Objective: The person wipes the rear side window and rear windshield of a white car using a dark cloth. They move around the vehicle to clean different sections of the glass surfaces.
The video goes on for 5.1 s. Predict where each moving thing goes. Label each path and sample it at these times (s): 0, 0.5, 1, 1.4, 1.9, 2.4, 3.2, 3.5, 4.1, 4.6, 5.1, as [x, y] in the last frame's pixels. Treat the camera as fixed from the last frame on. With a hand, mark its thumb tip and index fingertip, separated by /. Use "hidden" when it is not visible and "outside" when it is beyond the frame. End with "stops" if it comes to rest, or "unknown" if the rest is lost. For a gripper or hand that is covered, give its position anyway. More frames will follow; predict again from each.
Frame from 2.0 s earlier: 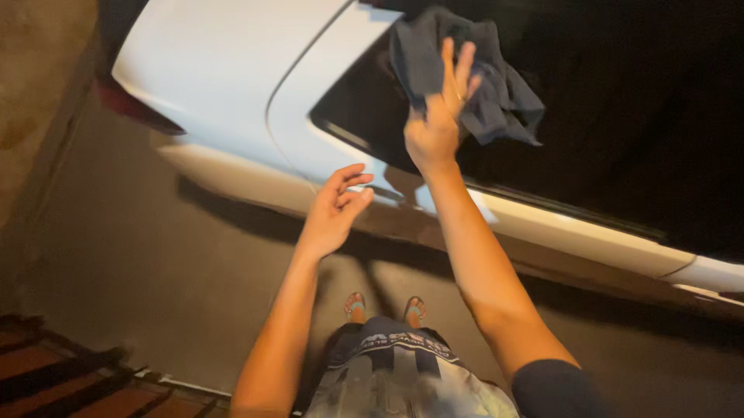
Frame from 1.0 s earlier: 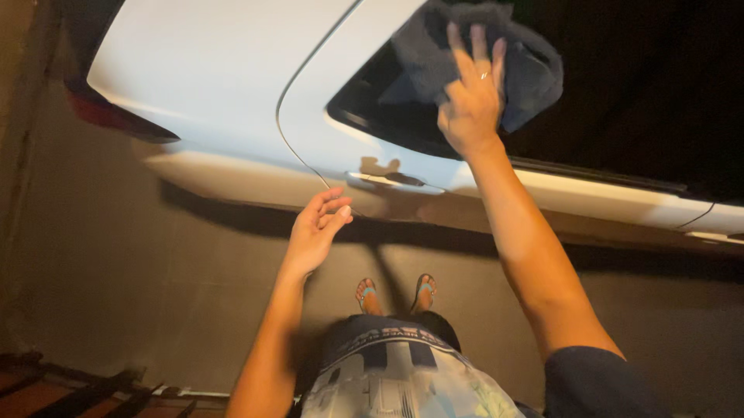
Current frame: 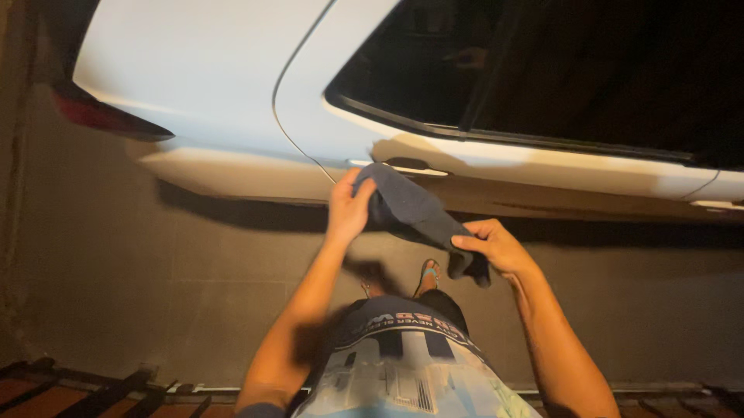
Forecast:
dark gray cloth: [416, 215] [412, 204] [436, 202] [392, 91] [382, 149] [481, 116] [443, 113] [441, 138] [438, 180] [437, 154] [604, 195]
left hand: [373, 182]/[376, 175] [356, 188]/[360, 181] [394, 205]/[385, 201] [384, 209]/[375, 197] [375, 177]/[364, 165] [353, 194]/[346, 184] [388, 208]/[380, 189] [388, 208]/[380, 189] [409, 229]/[396, 191] [426, 197]/[429, 185] [428, 221]/[426, 208]
right hand: [460, 238]/[450, 229] [454, 212]/[451, 202] [472, 181]/[472, 164] [387, 112]/[392, 79] [383, 123]/[373, 110] [486, 86]/[486, 61] [486, 70]/[492, 63] unknown

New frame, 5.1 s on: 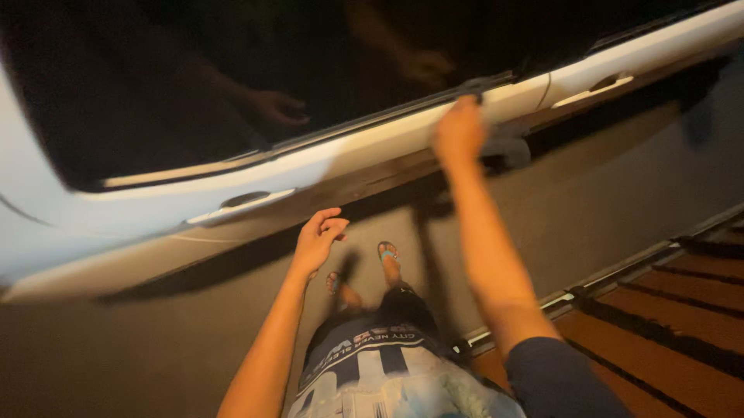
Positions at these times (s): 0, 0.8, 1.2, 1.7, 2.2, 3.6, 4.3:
dark gray cloth: [494, 128] [245, 106] [220, 63] outside [484, 90] [447, 169] [458, 124]
left hand: [342, 224]/[338, 210] [274, 160]/[263, 140] [241, 141]/[232, 110] [369, 102]/[345, 65] [370, 151]/[355, 118] [446, 223]/[409, 179] [430, 189]/[440, 181]
right hand: [456, 110]/[460, 111] [265, 176]/[245, 153] [253, 127]/[217, 99] [392, 22]/outside [480, 125]/[480, 94] [485, 151]/[477, 154] [471, 76]/[489, 59]

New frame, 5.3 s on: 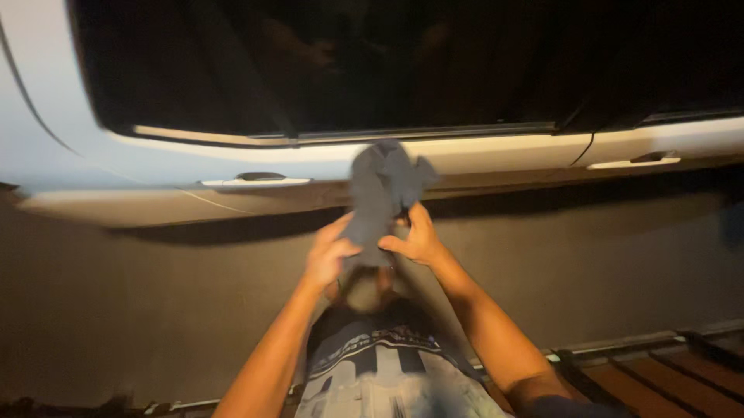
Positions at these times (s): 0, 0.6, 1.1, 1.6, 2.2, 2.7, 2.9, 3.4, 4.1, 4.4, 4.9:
dark gray cloth: [381, 195] [542, 27] [335, 150] [423, 22] [441, 80] [403, 146] [681, 139] [297, 68] [633, 124] outside [205, 84]
left hand: [357, 247]/[359, 231] [358, 246]/[351, 215] [312, 266]/[309, 244] [292, 270]/[286, 245] [273, 270]/[269, 250] [303, 242]/[303, 223] [318, 239]/[318, 222] [360, 224]/[359, 208] [398, 212]/[395, 196] [344, 216]/[336, 200] [236, 290]/[235, 276]
right hand: [390, 228]/[398, 191] [580, 3]/outside [342, 190]/[324, 173] [410, 8]/outside [451, 84]/[475, 67] [417, 170]/[422, 166] [701, 149]/[717, 138] [323, 112]/[295, 96] [668, 133]/[678, 127] [467, 2]/outside [203, 127]/[202, 114]

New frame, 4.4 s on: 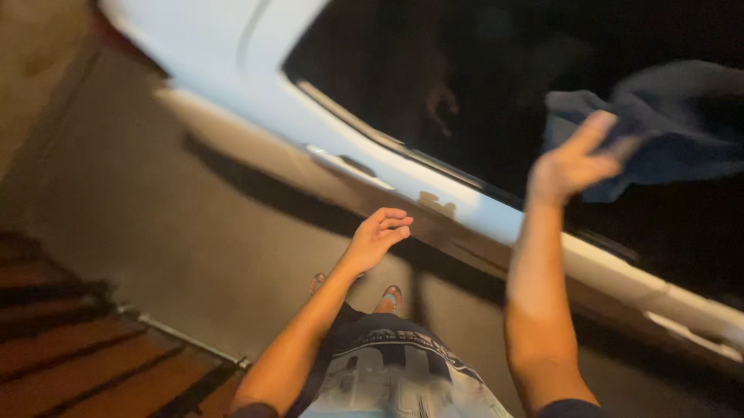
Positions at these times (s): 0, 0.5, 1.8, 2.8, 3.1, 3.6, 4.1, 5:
dark gray cloth: [645, 130] [363, 78] [40, 66] [124, 88] [157, 88] [136, 51] outside outside
left hand: [403, 232]/[403, 216] [282, 241]/[285, 230] [27, 103]/[17, 90] outside outside outside outside outside
right hand: [605, 122]/[636, 111] [340, 106]/[346, 97] [51, 26]/[46, 28] [129, 86]/[158, 85] [155, 96]/[182, 102] [123, 56]/[149, 62] outside outside

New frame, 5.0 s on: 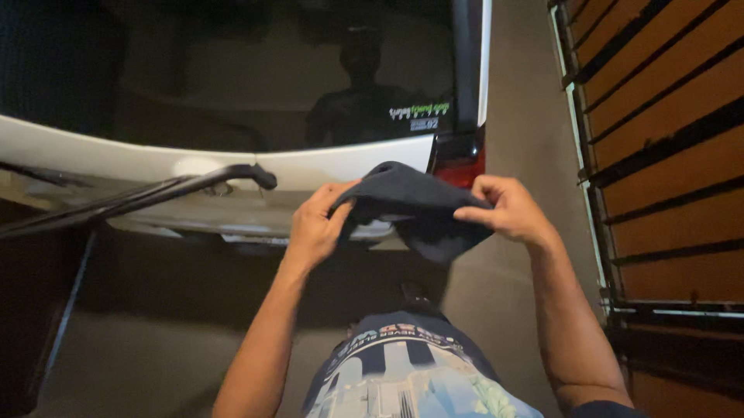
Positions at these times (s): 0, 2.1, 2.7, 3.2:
dark gray cloth: [413, 207] [370, 1] [416, 88] outside
left hand: [351, 203]/[356, 184] [381, 228]/[371, 217] [362, 243]/[353, 233] [321, 231]/[316, 220]
right hand: [458, 216]/[472, 207] [371, 7]/outside [444, 101]/[424, 82] outside

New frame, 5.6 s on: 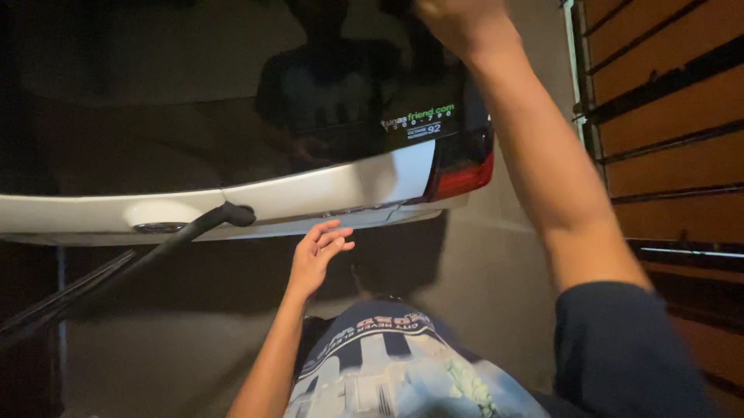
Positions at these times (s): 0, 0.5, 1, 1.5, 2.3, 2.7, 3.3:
dark gray cloth: hidden [432, 93] [495, 124] [546, 140] [491, 149] [398, 222] [436, 45]
left hand: [339, 241]/[338, 224] [336, 262]/[337, 247] [340, 270]/[342, 256] [354, 270]/[357, 255] [383, 263]/[384, 246] [374, 266]/[377, 251] [302, 280]/[305, 265]

